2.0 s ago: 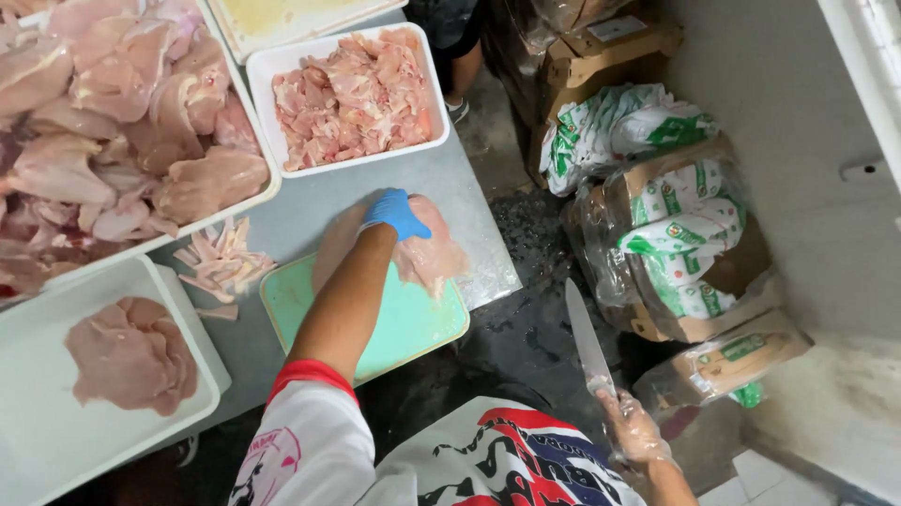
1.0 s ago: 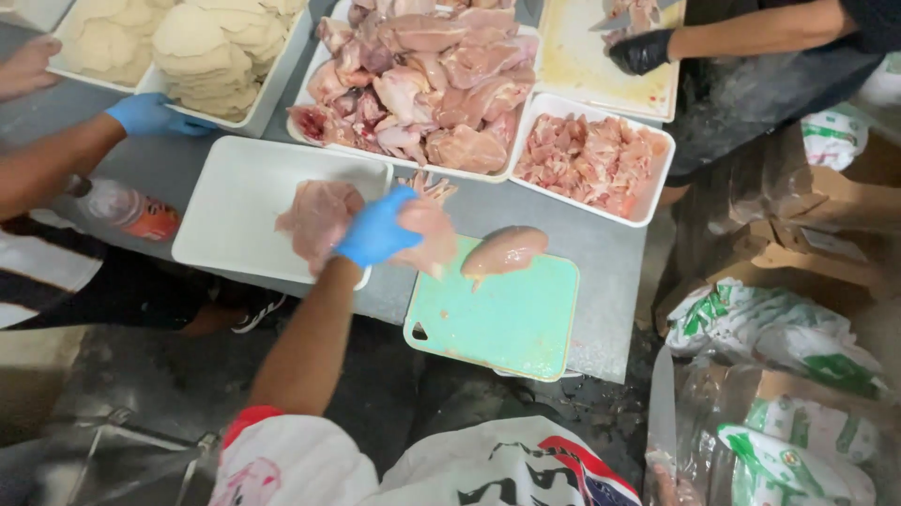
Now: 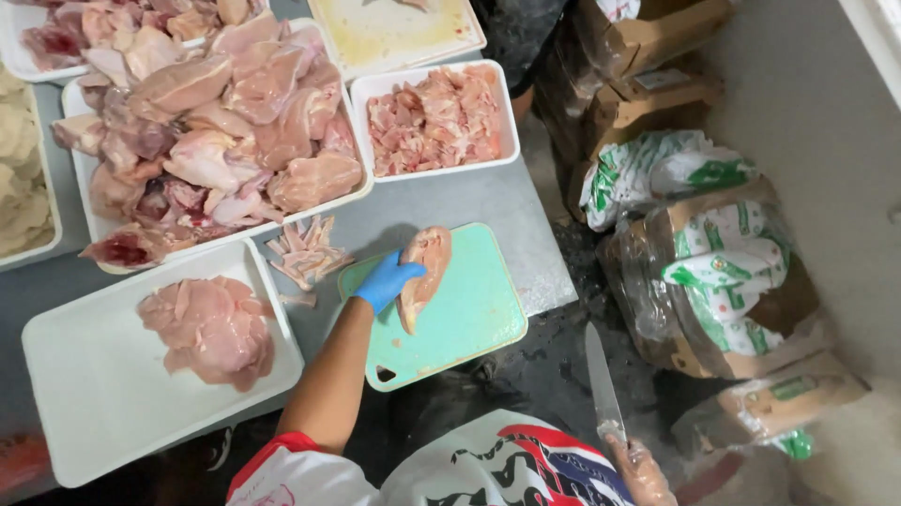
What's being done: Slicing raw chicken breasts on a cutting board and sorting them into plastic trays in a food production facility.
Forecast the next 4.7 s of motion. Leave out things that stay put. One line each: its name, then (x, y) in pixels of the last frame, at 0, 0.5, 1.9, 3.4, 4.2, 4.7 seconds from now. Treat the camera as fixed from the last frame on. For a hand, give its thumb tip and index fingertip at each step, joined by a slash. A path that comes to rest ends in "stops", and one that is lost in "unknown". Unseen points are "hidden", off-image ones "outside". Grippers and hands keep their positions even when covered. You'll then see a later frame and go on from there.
large kitchen knife: (602, 391) (532, 377) (435, 315) (494, 357) (491, 336) (505, 385)
thick chicken breast: (424, 273) (428, 290) (398, 289) stops
left hand: (421, 269)/(423, 261) (434, 312)/(422, 282) (364, 282)/(352, 276) (462, 279)/(465, 279) (461, 275)/(467, 278) (427, 179)/(434, 174)
right hand: (608, 434)/(618, 446) (540, 423)/(551, 434) (448, 357)/(464, 353) (502, 411)/(520, 408) (500, 389)/(511, 375) (524, 439)/(540, 436)

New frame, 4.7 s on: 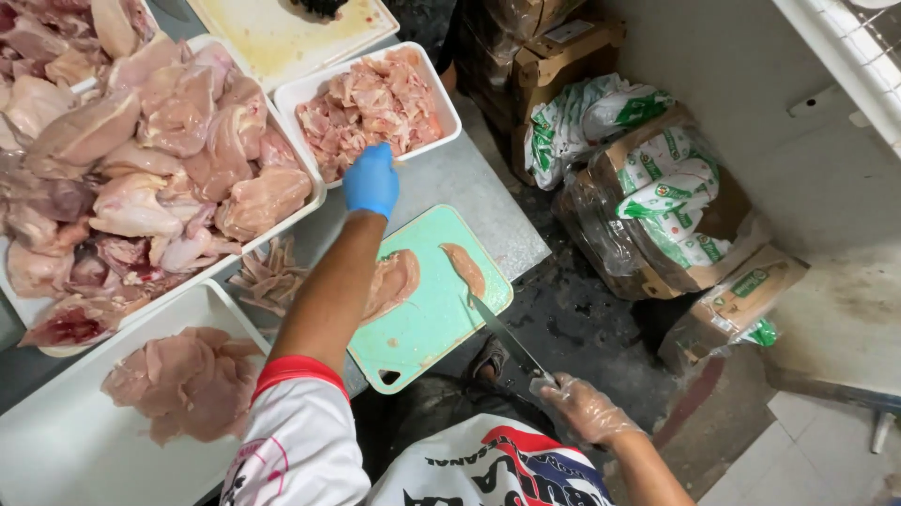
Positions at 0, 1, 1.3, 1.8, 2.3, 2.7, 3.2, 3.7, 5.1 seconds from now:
large kitchen knife: (510, 342) (494, 296) (495, 293) (482, 310) (488, 330) (510, 357) (498, 325) (485, 321) (541, 321)
narrow chicken tenderloin: (465, 268) (465, 268) (465, 265) (461, 269) (465, 269) (453, 283) (449, 276) (454, 273) hidden
left hand: (380, 166)/(385, 159) (470, 320)/(459, 310) (470, 275)/(460, 243) (466, 278)/(456, 248) (469, 275)/(463, 245) (445, 252)/(446, 247) (439, 300)/(442, 295) (442, 271)/(445, 259) (398, 302)/(386, 299)
right hand: (542, 384)/(554, 379) (515, 331)/(509, 346) (516, 332)/(512, 352) (498, 334)/(496, 353) (515, 360)/(509, 377) (531, 386)/(526, 396) (524, 361)/(521, 382) (507, 357)/(511, 369) (552, 353)/(554, 386)

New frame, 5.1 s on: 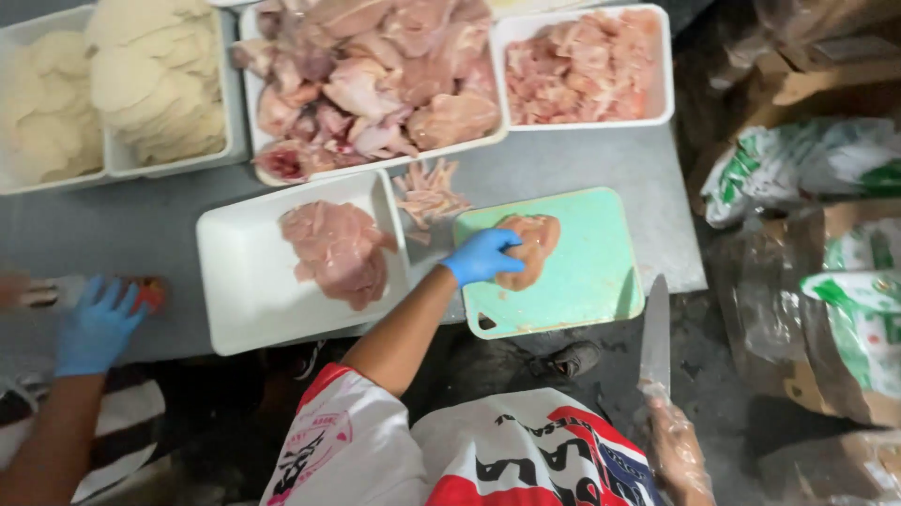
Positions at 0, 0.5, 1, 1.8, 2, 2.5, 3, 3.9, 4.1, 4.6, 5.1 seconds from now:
large kitchen knife: (655, 349) (596, 299) (647, 373) (615, 335) (617, 334) (603, 308) (613, 356) (727, 447) (683, 386) (606, 316) (630, 307)
thick chicken breast: (524, 249) (504, 240) (569, 268) (554, 284) (547, 279) (541, 282) (546, 280) (546, 280) (546, 280) (564, 277) (556, 276)
left hand: (521, 264)/(511, 257) (427, 254)/(422, 235) (579, 292)/(598, 254) (581, 268)/(571, 260) (574, 256)/(576, 251) (571, 264)/(574, 264) (592, 230)/(595, 227) (651, 265)/(657, 273) (620, 241)/(627, 228) (570, 302)/(593, 271) (533, 328)/(571, 296)
right hand: (653, 384)/(636, 416) (598, 353)/(597, 366) (628, 418)/(620, 430) (616, 395)/(619, 413) (617, 395)/(619, 416) (607, 339)/(597, 353) (645, 409)/(635, 439) (710, 491)/(687, 488) (664, 439)/(649, 440) (615, 362)/(595, 374) (616, 350)/(600, 357)

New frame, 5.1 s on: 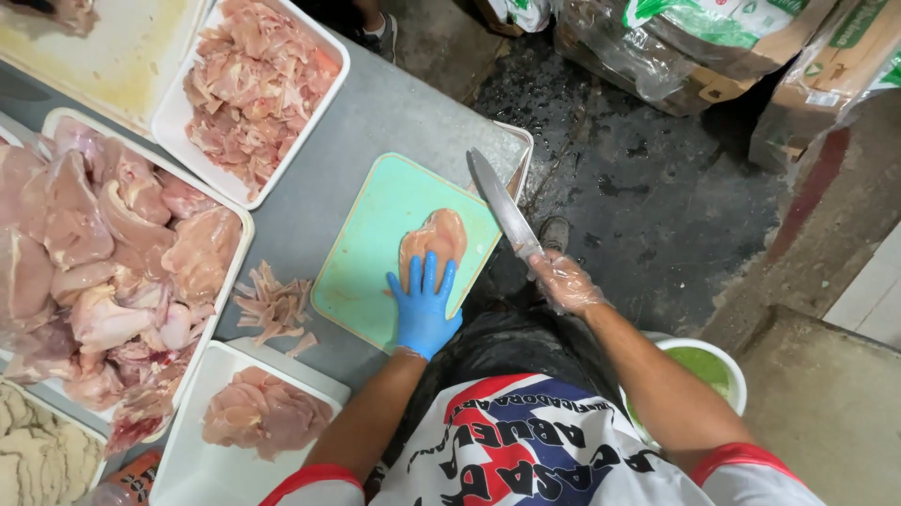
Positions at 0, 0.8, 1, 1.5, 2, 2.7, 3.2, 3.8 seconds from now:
large kitchen knife: (507, 214) (532, 216) (530, 220) (515, 231) (494, 245) (449, 200) (438, 223) (450, 250)
thick chicken breast: (432, 253) (411, 238) (411, 241) (430, 236) (419, 255) (433, 238) stops
left hand: (458, 308)/(452, 263) (441, 292)/(431, 246) (436, 284)/(415, 246) (427, 248)/(418, 246) (392, 277)/(377, 255) (460, 257)/(448, 217) (459, 254)/(450, 216) (454, 249)/(450, 213)
right hand: (528, 260)/(529, 272) (554, 267)/(552, 276) (552, 272)/(552, 279) (540, 279)/(544, 289) (525, 285)/(525, 300) (486, 228)/(494, 261) (472, 243)/(487, 262) (483, 262)/(500, 274)

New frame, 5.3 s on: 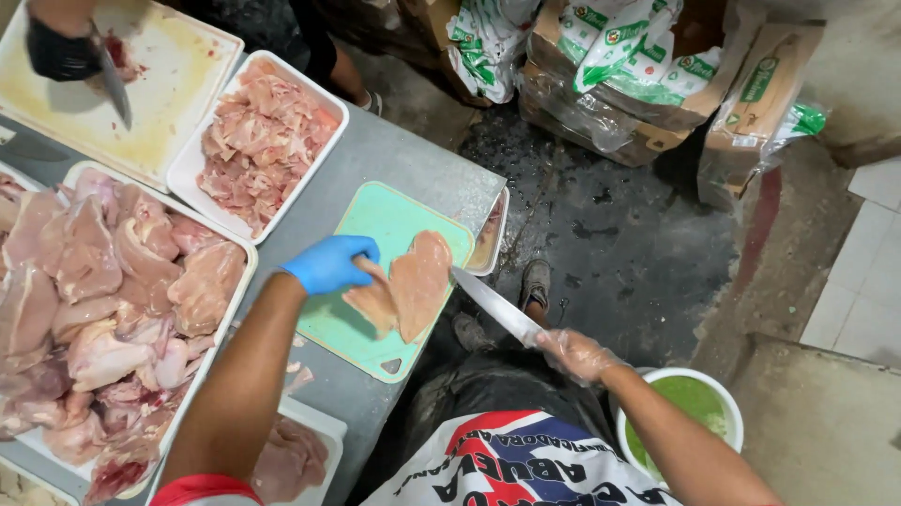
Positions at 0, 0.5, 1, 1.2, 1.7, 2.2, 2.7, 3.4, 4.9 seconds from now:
large kitchen knife: (500, 309) (477, 266) (467, 265) (446, 262) (444, 281) (436, 295) (445, 330) (456, 365) (446, 242)
small thin chicken slice: (372, 297) (353, 257) (353, 257) (353, 257) (353, 257) (353, 257) (353, 257) (353, 257) hidden
thin chicken slice: hidden hidden hidden hidden hidden hidden hidden (416, 278) (350, 265)
left hand: (364, 281)/(373, 266) (446, 279)/(434, 243) (447, 281)/(442, 246) (447, 282)/(444, 247) (443, 282)/(443, 247) (444, 280)/(442, 245) (444, 282)/(441, 248) (423, 260)/(427, 235) (445, 292)/(440, 254)
right hand: (534, 334)/(537, 357) (511, 289)/(513, 315) (500, 271)/(516, 298) (475, 270)/(493, 293) (468, 286)/(491, 307) (462, 301)/(487, 323) (469, 337)/(492, 353) (496, 374)/(525, 386) (479, 268)/(488, 302)

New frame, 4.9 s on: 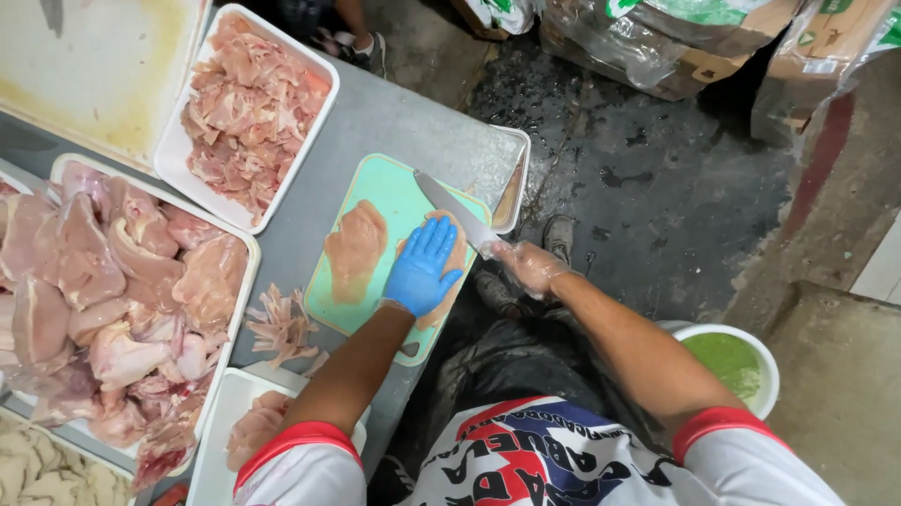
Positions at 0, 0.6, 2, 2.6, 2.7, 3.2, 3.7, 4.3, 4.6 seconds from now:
large kitchen knife: (459, 215) (452, 244) (439, 292) (482, 349) (487, 351) (504, 352) (429, 311) (471, 337) (517, 327)
long thin chicken slice: hidden hidden hidden hidden hidden (410, 262) (355, 319) (307, 374) (351, 295)
left hand: (460, 270)/(453, 229) (459, 264)/(456, 230) (460, 266)/(456, 229) (457, 266)/(455, 226) (458, 264)/(448, 222) (385, 233)/(374, 230) (307, 316)/(303, 302) (271, 387)/(294, 379) (328, 256)/(346, 233)
right hand: (495, 243)/(506, 277) (483, 257)/(502, 278) (461, 303)/(491, 322) (506, 358)/(536, 367) (512, 361)/(547, 366) (543, 370)/(580, 379) (459, 334)/(488, 339) (513, 359)/(535, 360) (551, 359)/(570, 365)

